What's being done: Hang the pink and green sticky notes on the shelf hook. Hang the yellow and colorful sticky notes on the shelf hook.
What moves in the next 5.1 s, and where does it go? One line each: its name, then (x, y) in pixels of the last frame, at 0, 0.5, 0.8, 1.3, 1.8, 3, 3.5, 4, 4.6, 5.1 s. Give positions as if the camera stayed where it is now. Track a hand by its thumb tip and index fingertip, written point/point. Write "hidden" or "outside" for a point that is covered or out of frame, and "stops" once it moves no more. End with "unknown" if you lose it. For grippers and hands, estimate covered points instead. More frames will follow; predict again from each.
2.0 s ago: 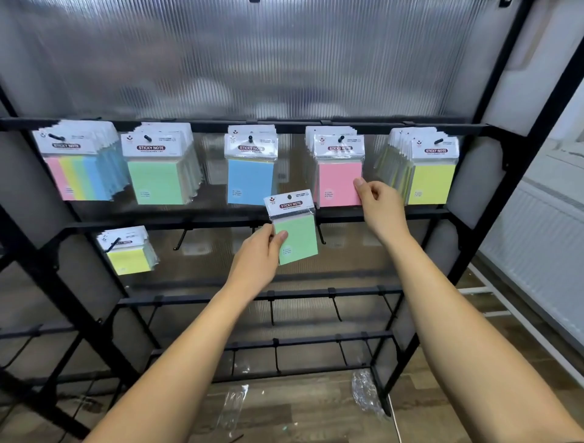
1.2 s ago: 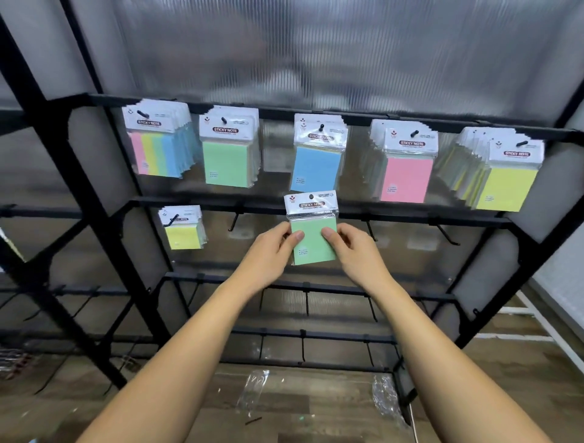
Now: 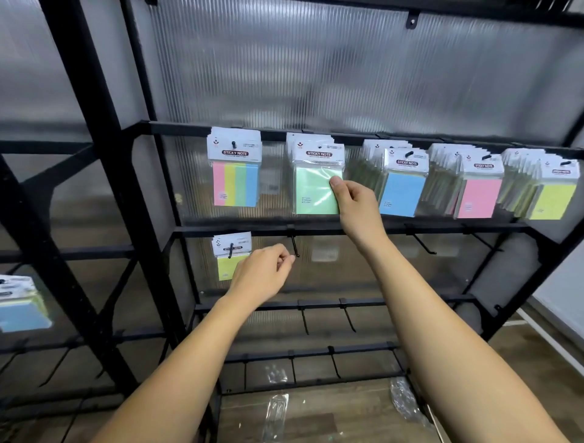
yellow sticky note pack: (232, 258) (232, 258) (232, 258) (232, 258) (234, 257) (256, 268) (271, 265) (274, 273) (368, 279) (502, 266)
multicolor striped sticky note pack: hidden hidden hidden hidden hidden (229, 257) (235, 255) (229, 278) (314, 278) (438, 259)
left hand: (291, 253)/(288, 259) (288, 258)/(285, 263) (275, 276)/(271, 282) (227, 298)/(227, 305) (203, 286)/(202, 294) (218, 275)/(209, 272) (234, 266)/(221, 269) (225, 285)/(219, 296) (304, 281)/(299, 293) (422, 261)/(415, 274)
right hand: (334, 178)/(347, 203) (333, 181)/(348, 208) (319, 238)/(316, 259) (263, 286)/(268, 296) (236, 265)/(253, 264) (265, 261)/(268, 270) (279, 259)/(284, 264) (285, 270)/(286, 278) (385, 279)/(379, 288) (522, 267)/(513, 276)

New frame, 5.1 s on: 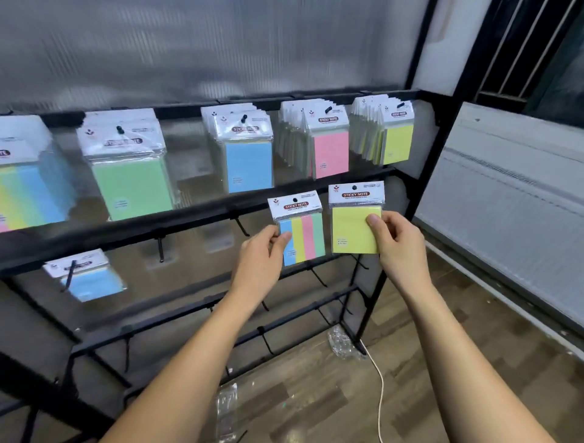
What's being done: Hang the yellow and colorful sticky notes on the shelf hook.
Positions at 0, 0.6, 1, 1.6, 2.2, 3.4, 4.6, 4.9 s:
yellow sticky note pack: (357, 219) (411, 150) (409, 131) (404, 131) (399, 133) hidden hidden hidden
multicolor striped sticky note pack: (298, 228) (364, 183) (370, 170) (366, 173) (363, 180) (145, 248) (16, 184) (19, 186)
left hand: (286, 233)/(283, 249) (355, 187)/(353, 201) (362, 174)/(362, 186) (361, 175)/(359, 186) (358, 183)/(357, 192) (85, 283)/(95, 290) outside/(11, 308) (0, 307)/(10, 309)
right hand: (372, 216)/(368, 226) (427, 146)/(418, 155) (424, 126)/(421, 142) (420, 125)/(413, 145) (405, 164)/(401, 181) (150, 247)/(170, 269) (3, 181)/(34, 214) (8, 183)/(41, 217)

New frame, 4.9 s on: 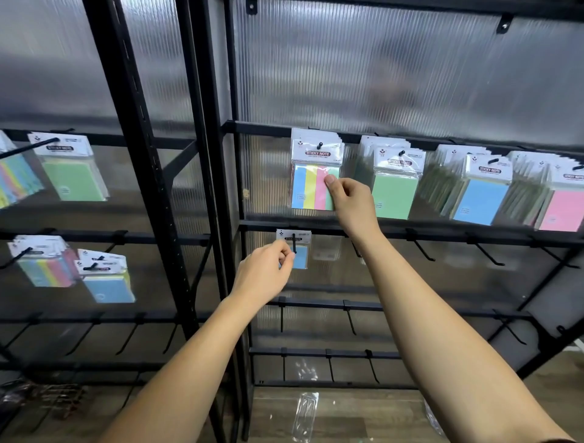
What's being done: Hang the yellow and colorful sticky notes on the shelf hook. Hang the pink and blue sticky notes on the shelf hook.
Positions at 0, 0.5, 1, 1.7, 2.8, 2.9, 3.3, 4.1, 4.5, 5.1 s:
blue sticky note pack: (297, 251) (297, 251) (293, 250) (296, 257) (323, 252) (325, 252) (323, 260) (464, 285) (520, 239) (498, 186)
pink sticky note pack: hidden hidden hidden hidden (291, 250) (295, 250) (291, 266) (400, 259) (460, 225) (449, 221)
left hand: (291, 250)/(290, 253) (275, 280)/(274, 286) (270, 272)/(269, 278) (266, 281)/(266, 287) (288, 258)/(279, 250) (291, 258)/(288, 260) (285, 270)/(276, 283) (389, 265)/(379, 281) (446, 232)/(441, 248) (441, 230)/(438, 235)
right hand: (329, 175)/(340, 201) (309, 267)/(310, 282) (296, 258)/(308, 263) (304, 256)/(308, 269) (335, 247)/(336, 259) (336, 248)/(337, 260) (336, 256)/(336, 270) (492, 292)/(478, 299) (552, 243)/(533, 252) (528, 183)/(513, 195)

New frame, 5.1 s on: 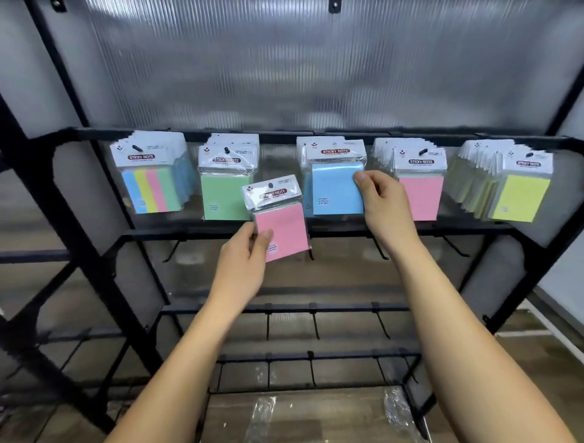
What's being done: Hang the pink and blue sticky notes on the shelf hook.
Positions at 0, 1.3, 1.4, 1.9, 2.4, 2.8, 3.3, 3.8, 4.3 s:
pink sticky note pack: (278, 220) (281, 252) (295, 255) (405, 230) (431, 181) (426, 181) (425, 182) (430, 181) (424, 184)
left hand: (266, 230)/(272, 236) (270, 260)/(271, 274) (286, 262)/(280, 278) (395, 237)/(385, 251) (379, 223)/(373, 234) (384, 225)/(377, 233) (390, 210)/(385, 219) (422, 172)/(412, 155) (416, 184)/(402, 167)
right hand: (358, 173)/(351, 187) (356, 258)/(348, 278) (359, 261)/(354, 282) (429, 229)/(417, 240) (457, 179)/(445, 203) (449, 177)/(447, 208) (446, 179)/(447, 208) (446, 176)/(440, 203) (439, 185)/(450, 193)

